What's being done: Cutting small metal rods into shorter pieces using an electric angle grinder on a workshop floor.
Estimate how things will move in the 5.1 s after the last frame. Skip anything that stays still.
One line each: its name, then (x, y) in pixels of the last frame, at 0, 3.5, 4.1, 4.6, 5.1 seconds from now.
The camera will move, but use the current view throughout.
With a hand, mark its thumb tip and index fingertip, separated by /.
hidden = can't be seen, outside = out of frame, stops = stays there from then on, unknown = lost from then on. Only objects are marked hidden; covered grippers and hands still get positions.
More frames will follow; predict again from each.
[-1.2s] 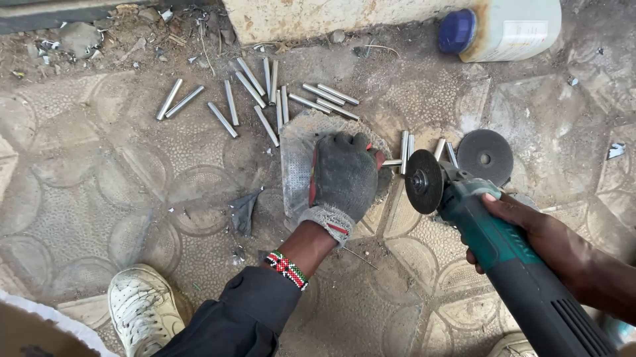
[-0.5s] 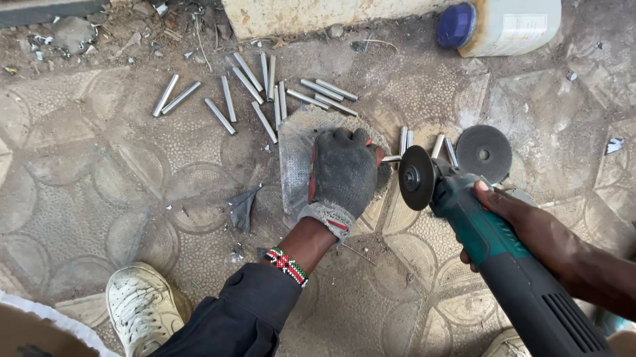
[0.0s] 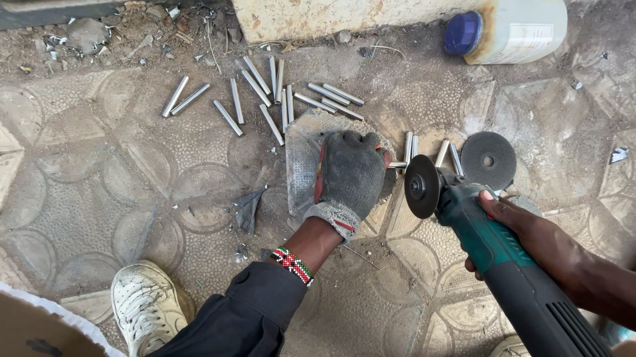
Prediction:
left hand: (366, 158)/(370, 161) (348, 142)/(346, 142) (354, 149)/(357, 154) (343, 143)/(338, 145) (362, 162)/(372, 166)
right hand: (483, 191)/(466, 231) (480, 188)/(463, 226) (481, 188)/(461, 223) (480, 186)/(460, 220) (487, 184)/(459, 216)

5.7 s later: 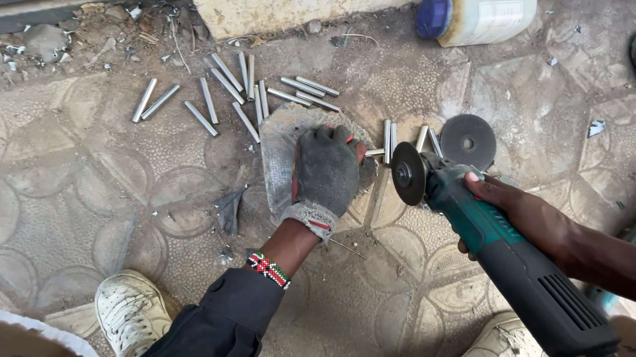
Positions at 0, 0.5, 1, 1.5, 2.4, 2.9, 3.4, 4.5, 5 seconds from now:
teal and black angle grinder: (494, 238) (491, 240) (478, 241) (479, 243) (475, 239) (477, 237) (479, 229) (472, 230) (487, 234)
left hand: (350, 150)/(348, 158) (340, 156)/(352, 158) (337, 154)/(349, 160) (338, 156)/(350, 159) (347, 162)/(359, 157) (351, 162)/(362, 158) (352, 158)/(355, 150) (355, 158)/(357, 149) (342, 151)/(347, 159)
right hand: (468, 174)/(453, 198) (463, 176)/(450, 205) (454, 178)/(443, 200) (453, 181)/(439, 201) (451, 177)/(441, 199) (452, 175)/(440, 196) (455, 167)/(442, 200) (451, 168)/(437, 194) (466, 170)/(452, 192)

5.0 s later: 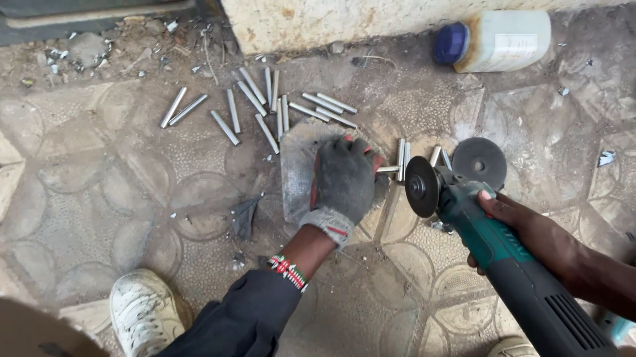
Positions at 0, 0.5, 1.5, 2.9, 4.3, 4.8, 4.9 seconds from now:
teal and black angle grinder: (500, 255) (508, 262) (489, 258) (477, 257) (506, 258) (498, 261) (497, 264)
left hand: (360, 165)/(364, 173) (361, 169)/(370, 166) (362, 172)/(375, 171) (360, 171)/(376, 174) (366, 171)/(359, 167) (334, 145)/(336, 158) (332, 144)/(338, 155)
right hand: (482, 191)/(467, 212) (487, 199)/(470, 214) (469, 197)/(457, 212) (467, 197)/(454, 219) (490, 197)/(471, 205) (481, 208)/(465, 214) (479, 211)/(465, 216)

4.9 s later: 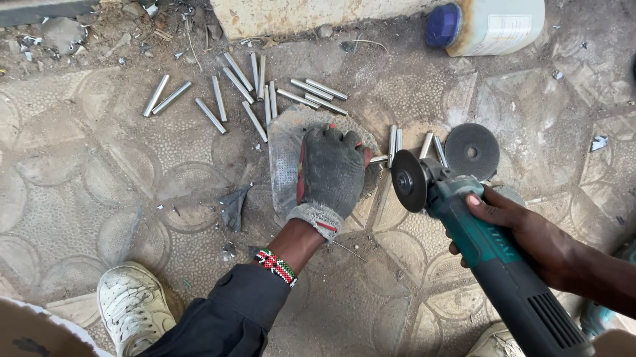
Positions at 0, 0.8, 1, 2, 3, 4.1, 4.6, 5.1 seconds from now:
teal and black angle grinder: (487, 253) (471, 249) (471, 250) (477, 245) (470, 234) (516, 187) (530, 214) (526, 250)
short steel rod: (376, 159) (375, 158) (378, 158) (378, 159) (377, 160) (379, 160) (400, 145) (399, 184)
left hand: (318, 132)/(324, 144) (345, 162)/(360, 159) (344, 159)/(359, 159) (355, 168)/(362, 164) (353, 158)/(360, 168) (361, 160)/(357, 160) (385, 150)/(386, 139) (379, 130)/(402, 115)
right hand: (468, 199)/(454, 205) (449, 191)/(438, 197) (449, 192)/(438, 204) (454, 188)/(443, 208) (450, 175)/(437, 189) (481, 128)/(489, 126) (573, 145)/(525, 152) (569, 206)/(538, 198)

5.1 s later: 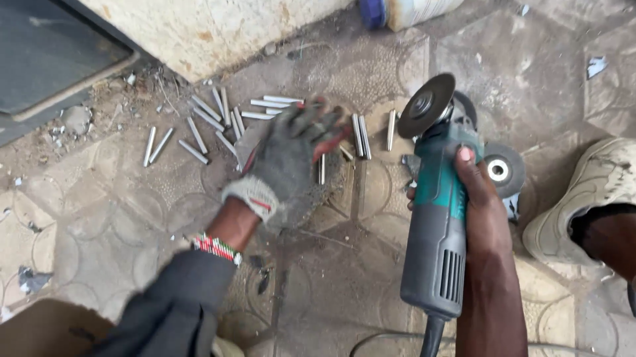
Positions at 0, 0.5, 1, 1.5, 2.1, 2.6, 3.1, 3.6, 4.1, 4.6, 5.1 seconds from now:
teal and black angle grinder: (438, 203) (416, 209) (393, 192) (390, 208) (402, 202) (402, 204) (399, 207) (404, 208) (399, 225) stops
short steel rod: (322, 169) (332, 150) (315, 156) (312, 156) (312, 156) (310, 149) (315, 153) stops
left hand: (288, 125)/(306, 107) (320, 159)/(315, 160) (311, 162)/(309, 155) (310, 158)/(299, 157) (294, 164)/(311, 145) (302, 150)/(307, 143) (298, 157)/(309, 140) (292, 156)/(304, 159) (294, 151)/(309, 152) (301, 156)/(311, 157) (302, 154)/(314, 154)
right hand: (455, 153)/(447, 152) (425, 167)/(420, 154) (378, 149)/(384, 130) (364, 169)/(370, 145) (379, 158)/(378, 141) (378, 162)/(377, 145) (375, 164)/(374, 149) (378, 163)/(377, 153) (374, 174)/(376, 171) (371, 179)/(372, 169) (371, 179)/(373, 173)

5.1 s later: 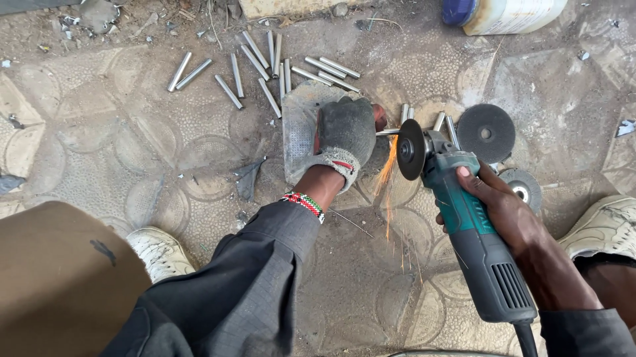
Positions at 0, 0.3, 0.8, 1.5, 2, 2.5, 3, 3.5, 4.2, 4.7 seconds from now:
teal and black angle grinder: (470, 222) (469, 223) (469, 218) (471, 203) (468, 201) (464, 207) (455, 222) (483, 212) stops
left hand: (369, 129)/(380, 132) (369, 128)/(380, 132) (366, 131)/(377, 134) (366, 132)/(373, 133) (365, 134)/(373, 134) (368, 127)/(374, 127) (367, 125)/(372, 123) (372, 126)/(372, 124) (383, 129)/(382, 126) (378, 128)/(372, 130)
right hand: (458, 171)/(449, 166) (459, 171)/(450, 170) (459, 167)/(447, 163) (459, 153)/(447, 145) (457, 150)/(444, 146) (452, 156)/(441, 150) (444, 174)/(451, 166) (465, 160)/(465, 146) (474, 161)/(463, 144) (471, 162)/(469, 144)

